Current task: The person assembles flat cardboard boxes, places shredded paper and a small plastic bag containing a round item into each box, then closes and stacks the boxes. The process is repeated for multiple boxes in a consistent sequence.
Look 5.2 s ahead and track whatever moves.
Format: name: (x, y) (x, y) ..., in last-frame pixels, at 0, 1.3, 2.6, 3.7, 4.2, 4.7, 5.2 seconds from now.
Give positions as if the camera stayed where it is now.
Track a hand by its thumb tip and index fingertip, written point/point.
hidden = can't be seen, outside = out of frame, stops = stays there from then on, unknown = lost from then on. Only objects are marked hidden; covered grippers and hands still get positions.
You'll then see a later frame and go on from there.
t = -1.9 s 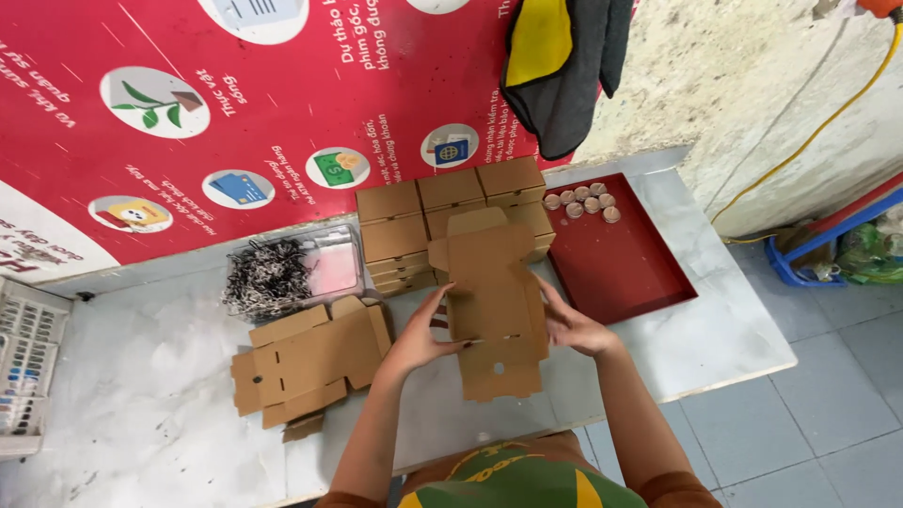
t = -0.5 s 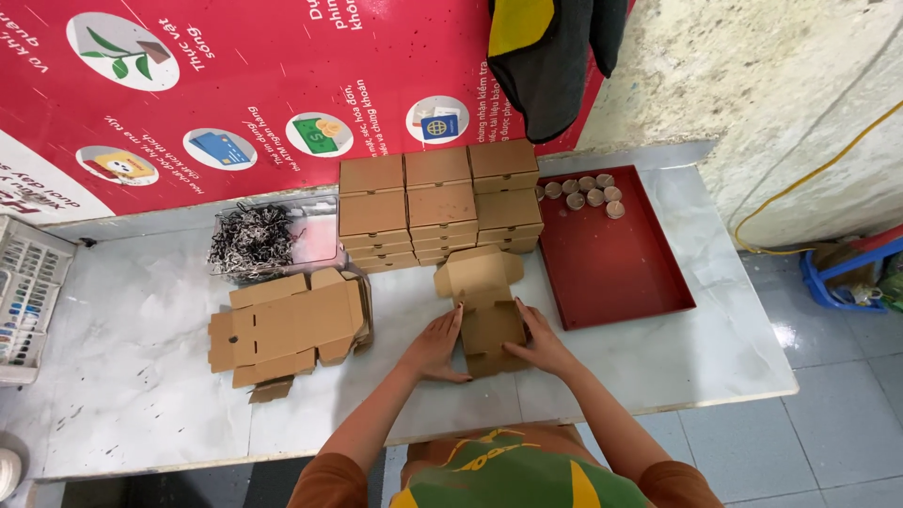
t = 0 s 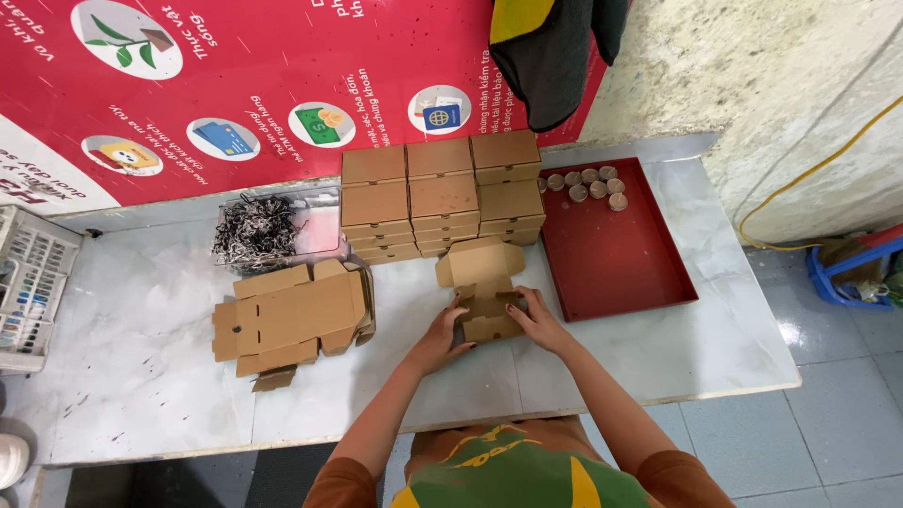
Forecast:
tuft of shredded paper: hidden hidden hidden (302, 219) (302, 170) (357, 177) (444, 236)
left hand: (472, 347)/(466, 308) (468, 349)/(471, 339) (247, 263)/(250, 239) (293, 238)/(289, 228) (301, 239)/(295, 237) (299, 241)/(268, 217) (367, 256)/(361, 228)
right hand: (509, 306)/(511, 289) (505, 349)/(504, 337) (295, 247)/(304, 228) (292, 207)/(296, 201) (300, 153)/(304, 151) (360, 144)/(344, 139) (457, 208)/(445, 206)

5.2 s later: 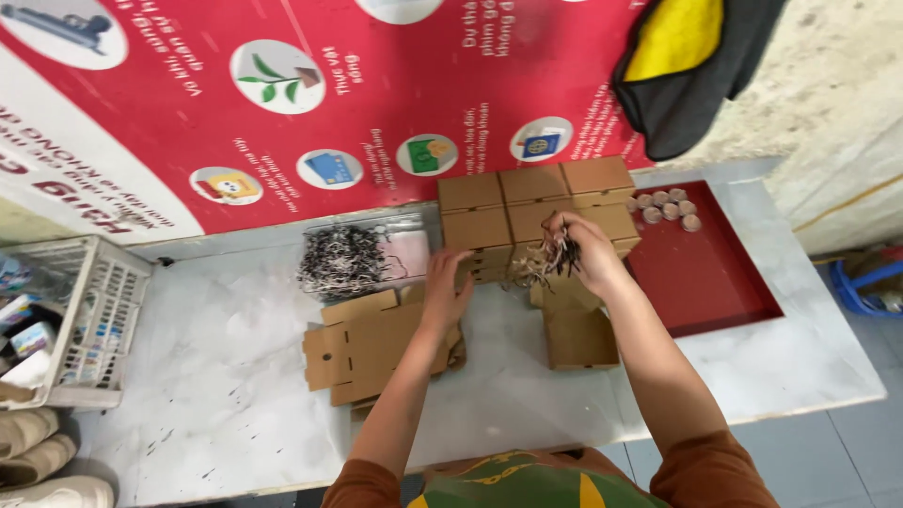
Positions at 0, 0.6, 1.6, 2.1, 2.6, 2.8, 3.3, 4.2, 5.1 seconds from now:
tuft of shredded paper: (547, 257) (579, 328) (584, 347) (576, 343) (581, 348) stops
small clear plastic bag: hidden hidden hidden hidden hidden hidden (400, 256) (410, 266) (463, 278)
left hand: (467, 278)/(465, 251) (575, 318)/(577, 308) (582, 350)/(589, 331) (589, 368)/(576, 362) (462, 318)/(462, 306) (400, 280)/(400, 271) (390, 269)/(375, 274) (396, 266)/(408, 255) (453, 273)/(453, 265)
right hand: (569, 230)/(559, 228) (608, 323)/(599, 314) (610, 338)/(601, 328) (614, 358)/(611, 355) (551, 338)/(535, 327) (472, 315)/(458, 305) (399, 266)/(407, 246) (431, 278)/(424, 282) (580, 280)/(588, 237)

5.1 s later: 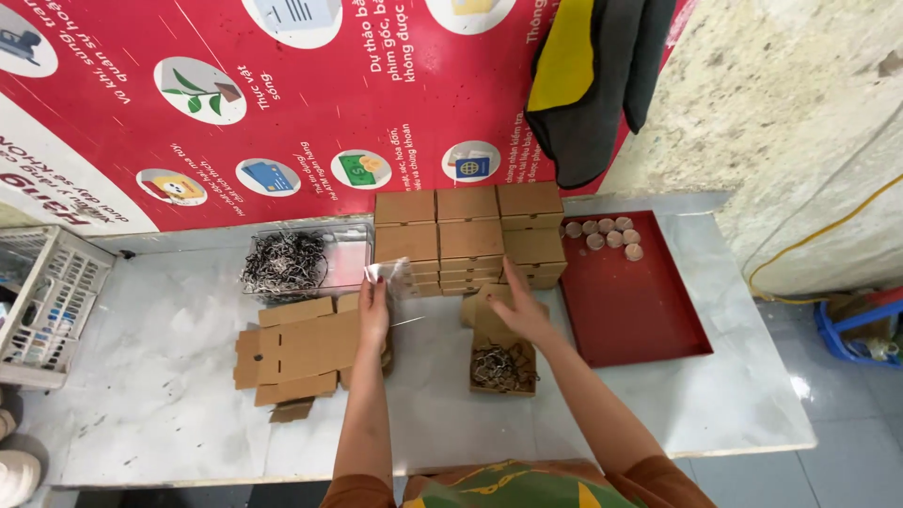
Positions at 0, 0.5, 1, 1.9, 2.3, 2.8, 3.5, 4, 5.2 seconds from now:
small clear plastic bag: (391, 286) (493, 312) (558, 322) (614, 325) (603, 290) (599, 286) (604, 310) (583, 313) (507, 339)
small round disc: (634, 253) (634, 253) (634, 253) (634, 253) (634, 253) (625, 246) (595, 297) (575, 315) (502, 339)
left hand: (380, 282)/(383, 273) (472, 320)/(475, 316) (540, 325)/(539, 324) (602, 317)/(604, 309) (591, 299)/(587, 294) (581, 298)/(585, 292) (587, 324)/(592, 315) (573, 307)/(573, 303) (477, 332)/(469, 324)
right hand: (492, 298)/(505, 256) (542, 311)/(543, 275) (582, 330)/(587, 308) (624, 318)/(618, 312) (626, 260)/(653, 240) (626, 256)/(630, 237) (611, 304)/(590, 292) (599, 307)/(583, 295) (550, 335)/(535, 334)

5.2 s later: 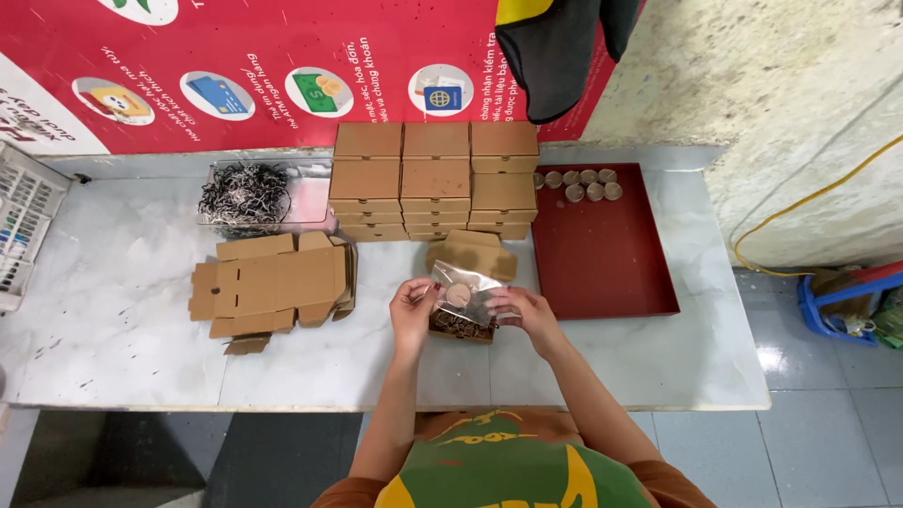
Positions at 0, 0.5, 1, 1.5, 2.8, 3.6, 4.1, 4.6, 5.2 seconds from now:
brown cardboard box: (467, 282) (467, 282) (469, 296) (511, 279) (488, 264) (494, 260) (511, 242) (506, 183) (504, 187)
tuft of shredded paper: (460, 325) (460, 325) (460, 325) (500, 317) hidden hidden hidden hidden hidden
small clear plastic bag: (463, 295) (464, 311) (466, 320) (500, 304) hidden hidden hidden hidden hidden
small round disc: (459, 295) (459, 314) (462, 324) (500, 307) hidden hidden hidden hidden hidden
left hand: (434, 286)/(428, 278) (439, 313)/(427, 304) (462, 349)/(436, 293) (497, 343)/(468, 263) (476, 289)/(441, 238) (465, 277)/(452, 242) (470, 267)/(463, 241) (457, 239)/(449, 197) (364, 274)/(349, 264)
right hand: (507, 294)/(493, 292) (485, 311)/(498, 299) (503, 304)/(500, 300) (550, 280)/(567, 264) (551, 271)/(530, 254) (533, 278)/(529, 255) (544, 258)/(551, 236) (527, 198)/(540, 204) (476, 270)/(495, 248)

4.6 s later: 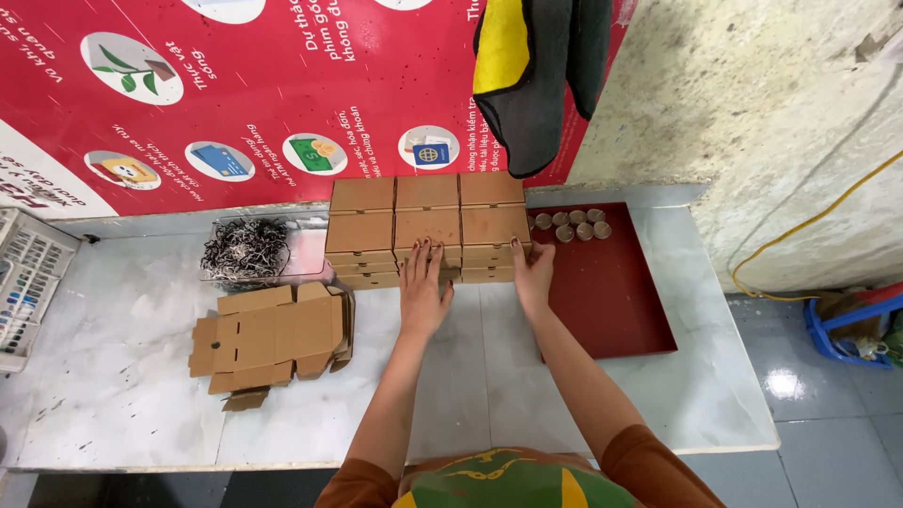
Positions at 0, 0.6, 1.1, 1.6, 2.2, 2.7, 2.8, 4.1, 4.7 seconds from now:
brown cardboard box: (271, 337) (271, 337) (249, 340) (244, 341) (251, 334) (330, 292) (365, 295) (448, 354) (449, 349)
left hand: (448, 284)/(438, 244) (359, 321)/(344, 312) (329, 334)/(326, 334) (334, 340)/(327, 337) (314, 335)/(310, 337) (316, 323)/(330, 312) (308, 313)/(309, 299) (423, 383)/(437, 327) (413, 414)/(427, 328)
right hand: (515, 240)/(529, 245) (468, 315)/(486, 292) (347, 359)/(340, 332) (319, 362)/(324, 317) (317, 376)/(330, 324) (396, 314)/(402, 299) (425, 311)/(432, 296) (471, 394)/(475, 327) (469, 389)/(482, 336)

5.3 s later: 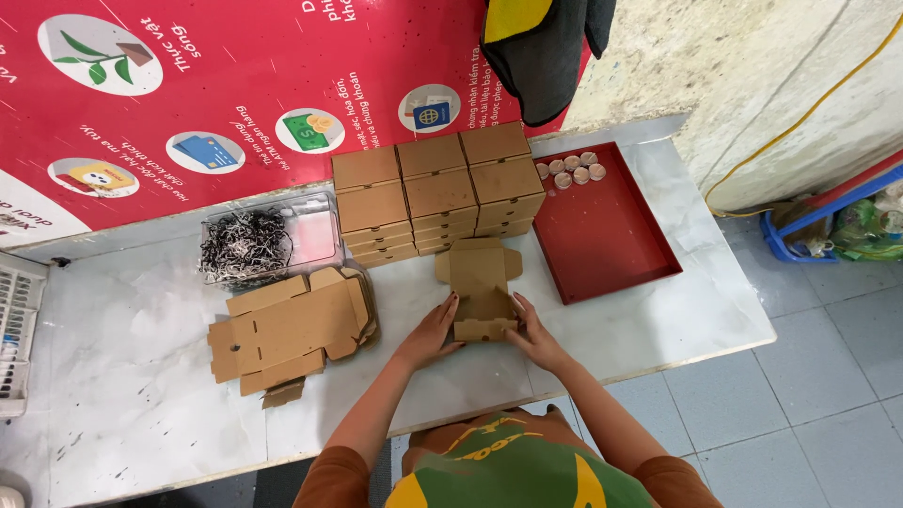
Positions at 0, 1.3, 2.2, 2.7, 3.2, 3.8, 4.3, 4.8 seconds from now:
brown cardboard box: (480, 296) (482, 305) (450, 285) stops
tuft of shredded paper: hidden hidden hidden (268, 265) (256, 209) (416, 240) (460, 288) (460, 301)
left hand: (462, 346)/(456, 295) (477, 343)/(444, 286) (277, 300)/(271, 284) (250, 284)/(225, 252) (261, 266)/(257, 268) (303, 267)/(287, 243) (451, 307)/(454, 262) (441, 303)/(442, 283)
right hand: (509, 328)/(512, 293) (514, 284)/(508, 282) (330, 293)/(322, 275) (272, 273)/(273, 245) (261, 204)/(255, 198) (445, 235)/(431, 224) (469, 289)/(464, 276) (478, 302)/(470, 283)

